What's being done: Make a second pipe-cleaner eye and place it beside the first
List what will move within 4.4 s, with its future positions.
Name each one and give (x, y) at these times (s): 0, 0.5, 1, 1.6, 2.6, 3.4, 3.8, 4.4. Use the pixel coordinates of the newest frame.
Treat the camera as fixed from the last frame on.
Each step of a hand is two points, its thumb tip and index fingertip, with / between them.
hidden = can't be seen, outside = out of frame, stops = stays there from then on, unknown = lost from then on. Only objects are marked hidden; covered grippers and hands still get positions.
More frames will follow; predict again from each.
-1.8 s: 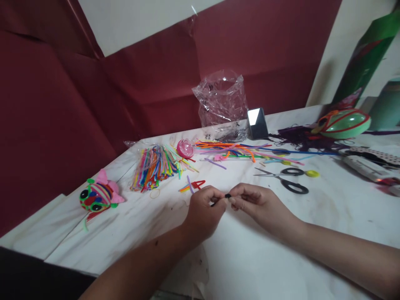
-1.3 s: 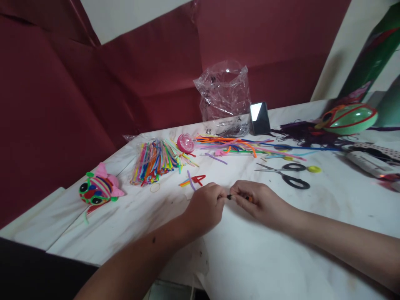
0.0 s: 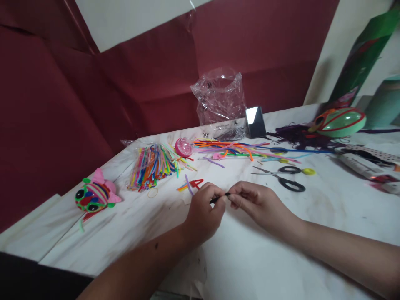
coiled black pipe cleaner: (227, 194) (227, 198) (225, 195) (227, 198) (227, 198) (229, 202) (224, 176) (227, 185)
left hand: (221, 198)/(222, 203) (219, 201)/(223, 206) (220, 199)/(221, 203) (220, 202)/(222, 205) (221, 202)/(222, 205) (224, 201)/(224, 208) (221, 179)/(222, 182) (223, 188)/(224, 191)
right hand: (229, 196)/(230, 202) (232, 198)/(232, 206) (228, 197)/(228, 202) (232, 198)/(234, 205) (231, 198)/(234, 204) (235, 203)/(231, 207) (232, 182)/(230, 181) (230, 185)/(231, 190)

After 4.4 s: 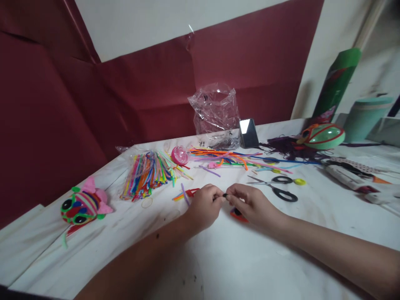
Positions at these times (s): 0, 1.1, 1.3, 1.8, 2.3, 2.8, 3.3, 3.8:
coiled black pipe cleaner: (225, 195) (227, 192) (227, 195) (228, 198) (206, 177) (211, 181) (221, 188) (227, 193)
left hand: (221, 198)/(222, 201) (223, 196)/(223, 199) (224, 199)/(226, 202) (221, 200)/(225, 204) (207, 180)/(204, 181) (212, 185)/(209, 187) (220, 192)/(218, 193) (223, 196)/(223, 198)
right hand: (228, 196)/(229, 201) (229, 195)/(231, 197) (230, 197)/(232, 201) (232, 200)/(232, 204) (242, 172)/(247, 174) (238, 180)/(240, 181) (233, 198)/(229, 196) (229, 198)/(233, 198)

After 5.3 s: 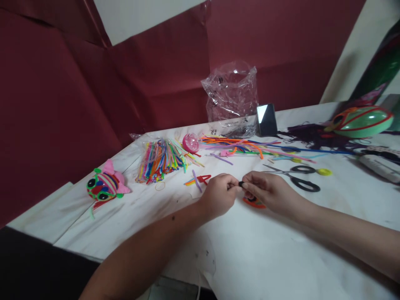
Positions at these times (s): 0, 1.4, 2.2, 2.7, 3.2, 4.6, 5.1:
right hand: (241, 184)/(246, 190) (244, 185)/(247, 190) (241, 181)/(244, 184) (243, 183)/(248, 190) (249, 193)/(245, 196) (246, 191)/(245, 195) (243, 181)/(246, 186)

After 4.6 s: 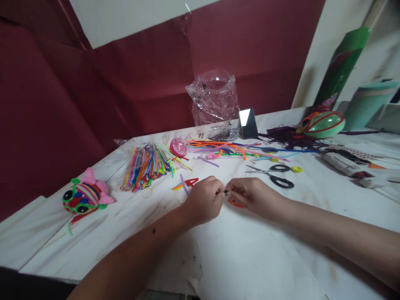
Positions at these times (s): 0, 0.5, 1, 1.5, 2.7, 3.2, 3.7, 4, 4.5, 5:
coiled black pipe cleaner: (226, 192) (225, 183) (227, 183) (227, 191) (227, 194) (224, 182) (227, 181) (228, 186) (224, 181) (226, 186)
left hand: (219, 193)/(222, 197) (220, 188)/(221, 190) (220, 189)/(223, 192) (221, 193)/(223, 198) (221, 194)/(224, 200) (220, 185)/(220, 189) (222, 187)/(223, 190) (222, 191)/(224, 194) (220, 186)/(219, 188) (220, 188)/(222, 191)
right hand: (230, 193)/(229, 197) (226, 184)/(229, 188) (228, 184)/(232, 189) (230, 191)/(231, 195) (234, 194)/(228, 199) (225, 185)/(226, 188) (227, 182)/(231, 188) (231, 191)/(235, 196) (225, 185)/(226, 188) (230, 190)/(232, 195)

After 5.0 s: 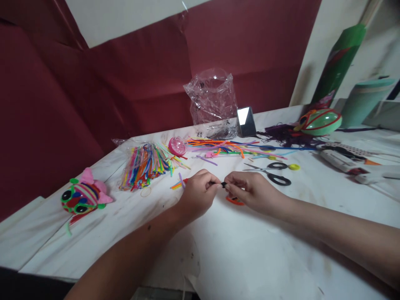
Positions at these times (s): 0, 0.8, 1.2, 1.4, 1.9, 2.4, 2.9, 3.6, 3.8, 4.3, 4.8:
right hand: (228, 188)/(230, 193) (222, 184)/(227, 192) (226, 178)/(230, 187) (224, 181)/(229, 189) (230, 192)/(232, 199) (223, 181)/(226, 187) (230, 188)/(231, 194) (225, 185)/(230, 190) (225, 181)/(231, 188) (225, 181)/(228, 187) (226, 186)/(226, 191)

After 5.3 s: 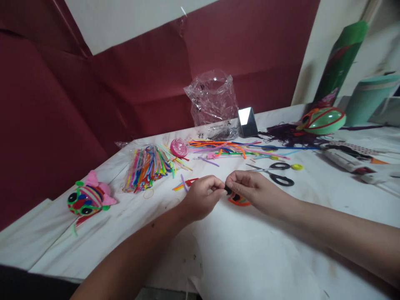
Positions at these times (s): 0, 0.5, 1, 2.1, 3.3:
coiled black pipe cleaner: (227, 189) (222, 183) (225, 182) (228, 191) (206, 175)
left hand: (224, 192)/(223, 194) (222, 186)/(218, 187) (223, 186)/(221, 188) (227, 195)/(222, 196) (204, 179)/(199, 181)
right hand: (225, 184)/(229, 191) (225, 185)/(226, 189) (228, 186)/(232, 194) (225, 186)/(229, 192) (292, 111)/(293, 118)

